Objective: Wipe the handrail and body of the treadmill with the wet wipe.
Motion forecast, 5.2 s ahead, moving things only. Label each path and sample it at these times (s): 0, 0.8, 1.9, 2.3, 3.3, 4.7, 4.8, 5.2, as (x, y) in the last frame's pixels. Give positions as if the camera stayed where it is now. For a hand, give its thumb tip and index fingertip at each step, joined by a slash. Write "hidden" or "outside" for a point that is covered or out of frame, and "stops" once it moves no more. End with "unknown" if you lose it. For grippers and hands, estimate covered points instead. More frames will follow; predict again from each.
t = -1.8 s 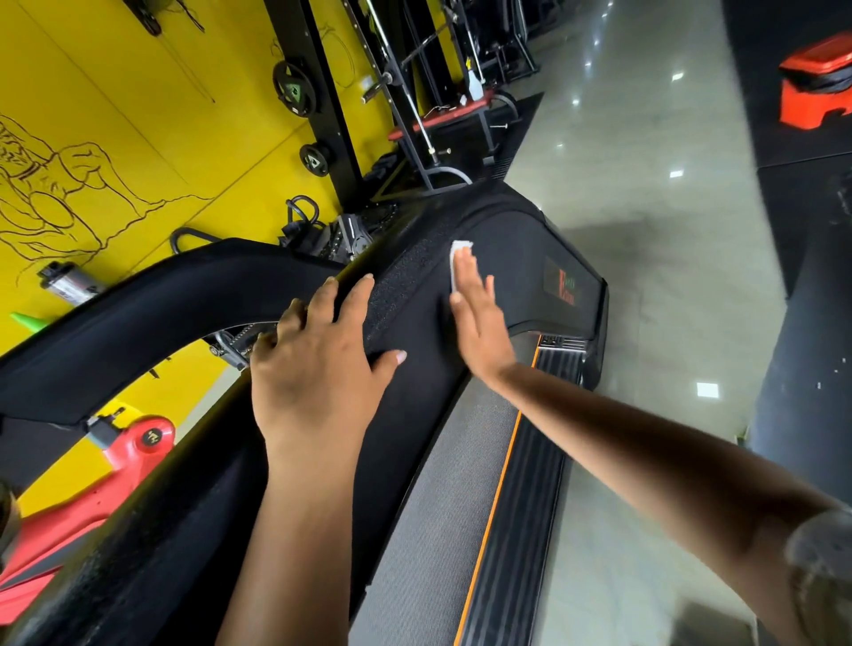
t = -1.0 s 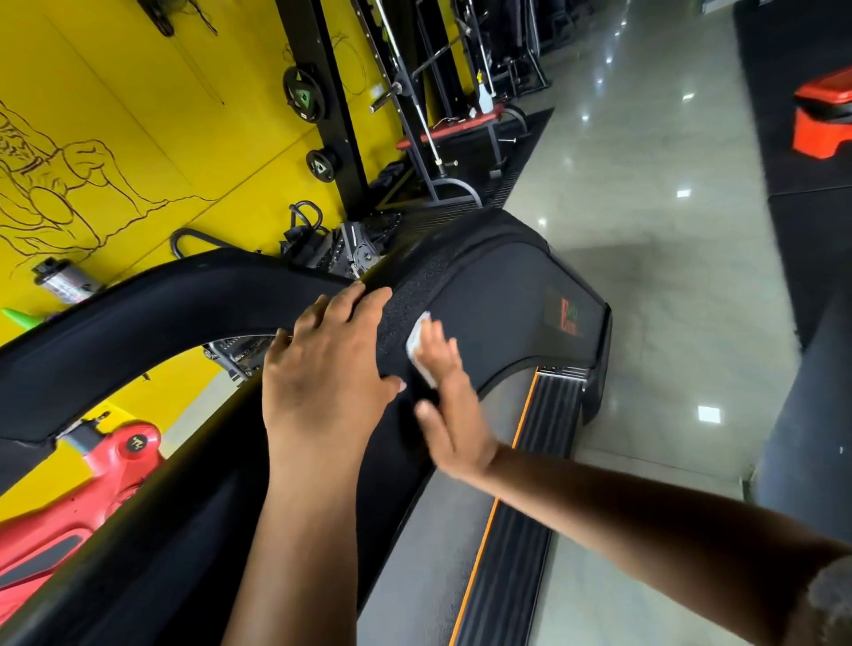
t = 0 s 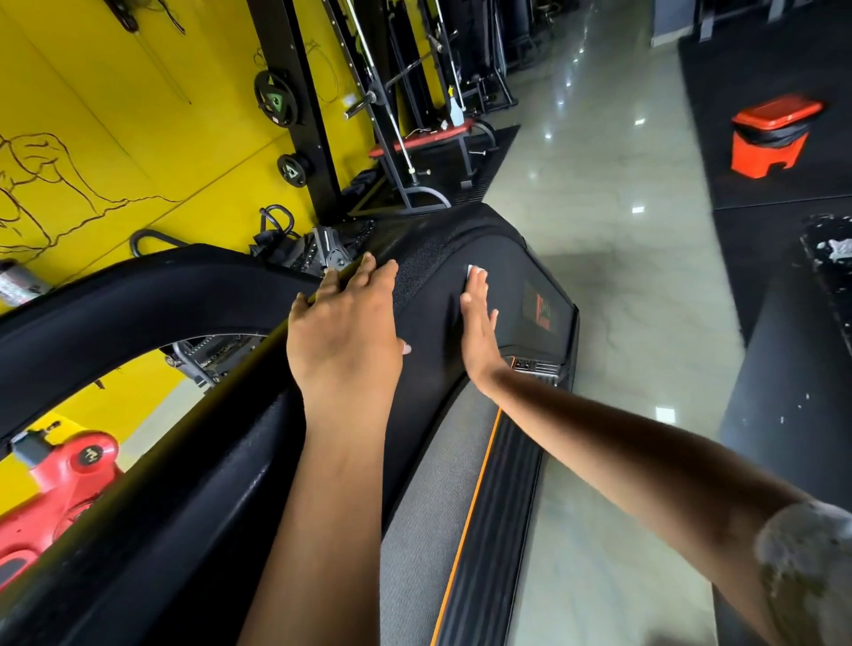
white wet wipe: (471, 270) (451, 363) (468, 299) (503, 260) (502, 241) (508, 279) (493, 306) (524, 301)
left hand: (404, 331)/(386, 242) (408, 328)/(388, 238) (460, 258)/(437, 202) (464, 278)/(447, 199) (473, 293)/(460, 196) (482, 285)/(475, 197) stops
right hand: (462, 289)/(474, 266) (433, 415)/(448, 365) (456, 351)/(462, 310) (493, 278)/(499, 260) (501, 266)/(506, 245) (491, 312)/(499, 293) (490, 341)/(488, 315) (511, 309)/(519, 305)

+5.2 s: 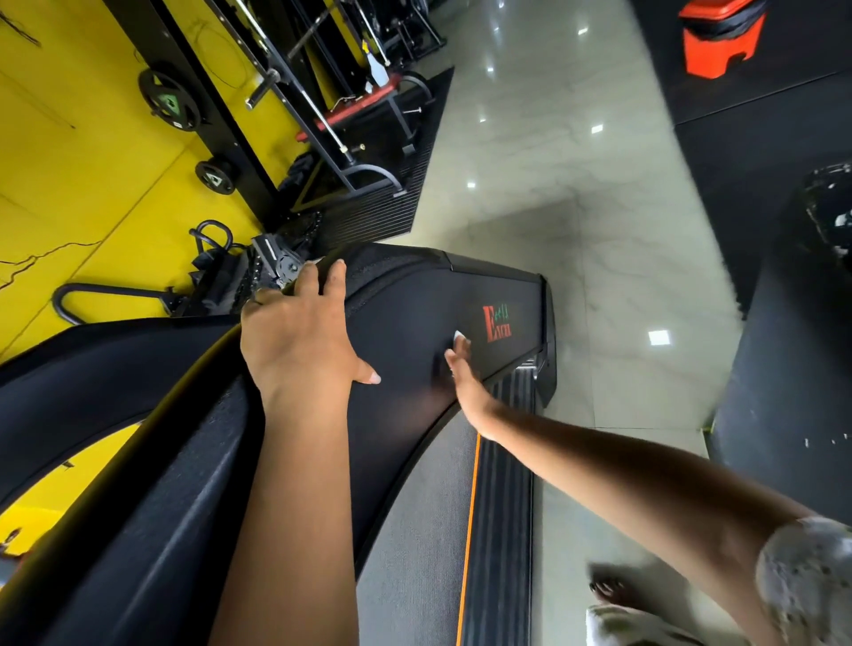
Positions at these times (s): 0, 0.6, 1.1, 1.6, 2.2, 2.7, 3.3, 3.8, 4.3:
white wet wipe: (459, 337) (456, 307) (462, 289) (452, 271) (453, 273) (469, 286) (468, 284) (474, 368) (453, 381)
left hand: (382, 370)/(338, 247) (400, 331)/(364, 226) (397, 320)/(376, 219) (398, 318)/(377, 220) (412, 317)/(387, 224) (418, 313)/(390, 233) (418, 312)/(389, 239) (415, 312)/(390, 236) (417, 301)/(386, 247)
right hand: (443, 355)/(457, 340) (440, 325)/(455, 308) (444, 299)/(456, 284) (442, 289)/(453, 272) (451, 290)/(452, 267) (456, 294)/(464, 287) (464, 297)/(469, 292) (466, 377)/(476, 365) (458, 393)/(455, 379)

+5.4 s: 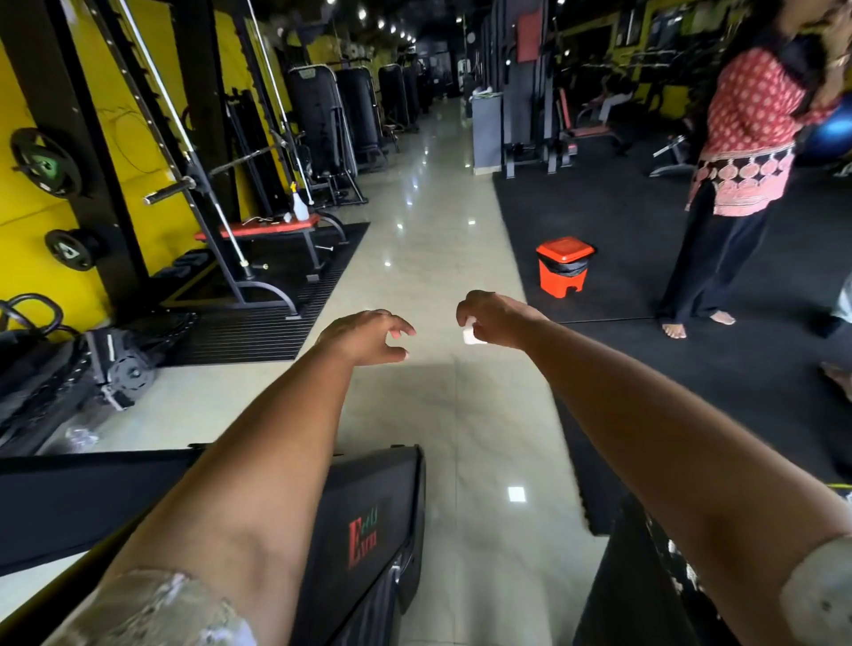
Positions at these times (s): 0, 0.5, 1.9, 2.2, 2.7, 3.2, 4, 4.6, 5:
white wet wipe: (471, 334) (465, 302) (406, 207) (367, 210) (278, 218) (173, 269) (32, 326) outside outside
left hand: (405, 354)/(414, 333) (406, 314)/(410, 297) (379, 216)/(373, 210) (341, 223)/(334, 218) (256, 238)/(245, 234) (164, 286)/(143, 287) (63, 340)/(28, 353) (7, 384)/outside outside
right hand: (481, 323)/(462, 323) (470, 287)/(459, 289) (404, 198)/(399, 200) (366, 201)/(361, 204) (272, 210)/(267, 215) (167, 258)/(161, 267) (19, 317)/(12, 327) outside outside

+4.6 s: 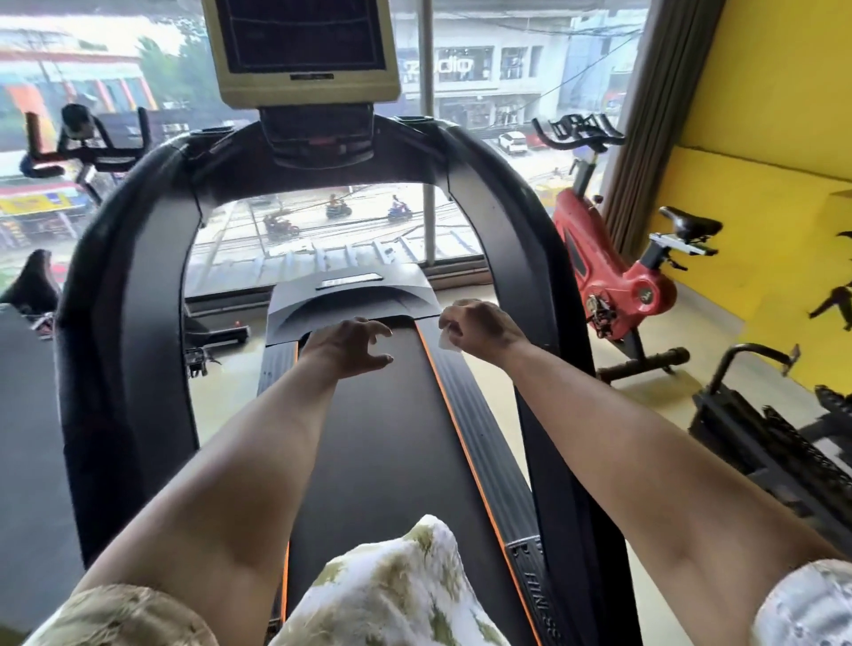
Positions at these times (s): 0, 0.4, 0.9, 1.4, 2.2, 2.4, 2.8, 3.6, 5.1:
white wet wipe: (447, 340) (371, 220) (304, 176) (215, 192) (108, 283) (96, 323) (116, 378) (123, 391) (124, 237)
left hand: (391, 359)/(392, 333) (336, 253)/(332, 236) (261, 208)/(253, 194) (206, 232)/(185, 212) (138, 381)/(56, 376) (148, 403)/(59, 387) (161, 463)/(63, 429) (157, 428)/(79, 399) (124, 280)/(90, 256)
right hand: (452, 322)/(444, 323) (372, 207)/(365, 216) (306, 162)/(299, 168) (221, 188)/(209, 188) (132, 279)/(116, 280) (112, 316)/(102, 323) (132, 368)/(126, 378) (153, 362)/(123, 386) (113, 250)/(126, 240)

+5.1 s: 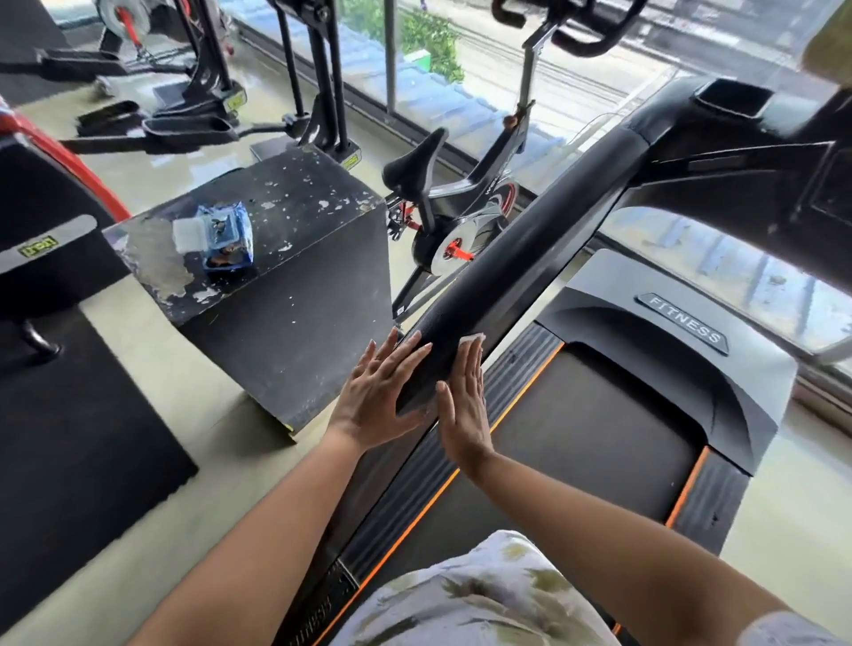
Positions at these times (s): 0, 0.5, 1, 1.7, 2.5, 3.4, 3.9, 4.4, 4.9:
white wet wipe: (471, 342) (565, 242) (620, 185) (654, 144) (657, 103) (630, 131) (643, 109) (654, 99) (640, 110)
left hand: (431, 400)/(426, 340) (498, 319)/(496, 265) (579, 242)/(573, 192) (618, 194)/(616, 144) (637, 168)/(614, 120) (630, 175)/(597, 132) (635, 169)/(599, 131) (632, 171)/(601, 129) (626, 173)/(588, 142)
right hand: (445, 370)/(473, 334) (540, 263)/(556, 245) (607, 200)/(609, 187) (623, 153)/(646, 142) (656, 115)/(651, 101) (646, 140)/(624, 124) (646, 117)/(638, 109) (657, 108)/(639, 102) (655, 119)/(636, 107)

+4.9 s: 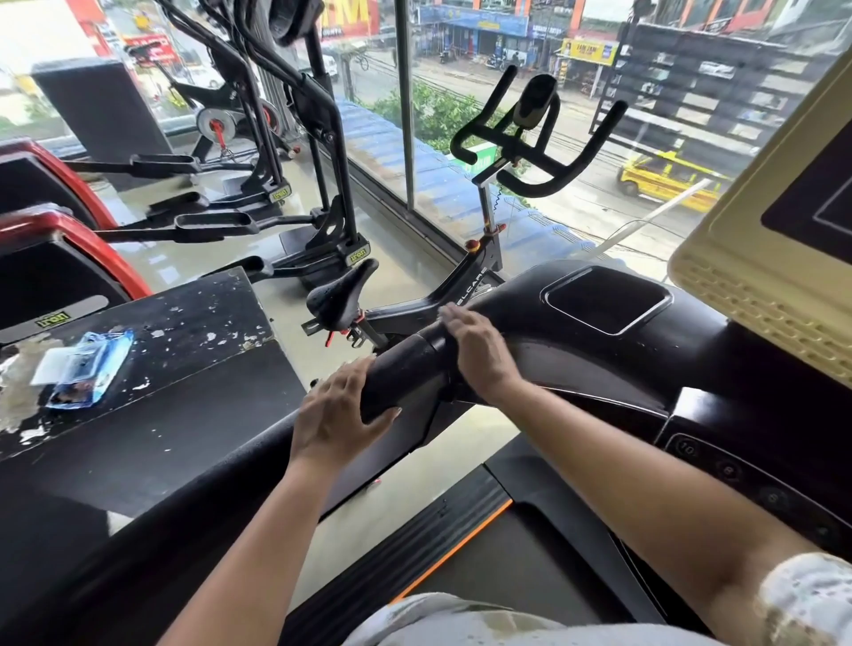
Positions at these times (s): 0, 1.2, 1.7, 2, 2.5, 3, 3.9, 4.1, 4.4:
white wet wipe: (447, 314) (344, 386) (360, 368) (381, 361) (364, 366) (343, 381) (277, 440) (271, 419) (249, 454)
left hand: (397, 402)/(365, 353) (344, 438)/(311, 401) (340, 439)/(312, 391) (312, 455)/(299, 395) (251, 501)/(251, 435) (232, 515)/(234, 446) (188, 548)/(195, 474) (174, 559)/(181, 483) (147, 575)/(153, 499)
right hand: (461, 329)/(449, 308) (359, 416)/(347, 394) (365, 399)/(355, 378) (400, 378)/(386, 362) (340, 408)/(358, 372) (316, 424)/(344, 382) (263, 479)/(289, 428) (233, 457)/(274, 409) (239, 499)/(261, 446)

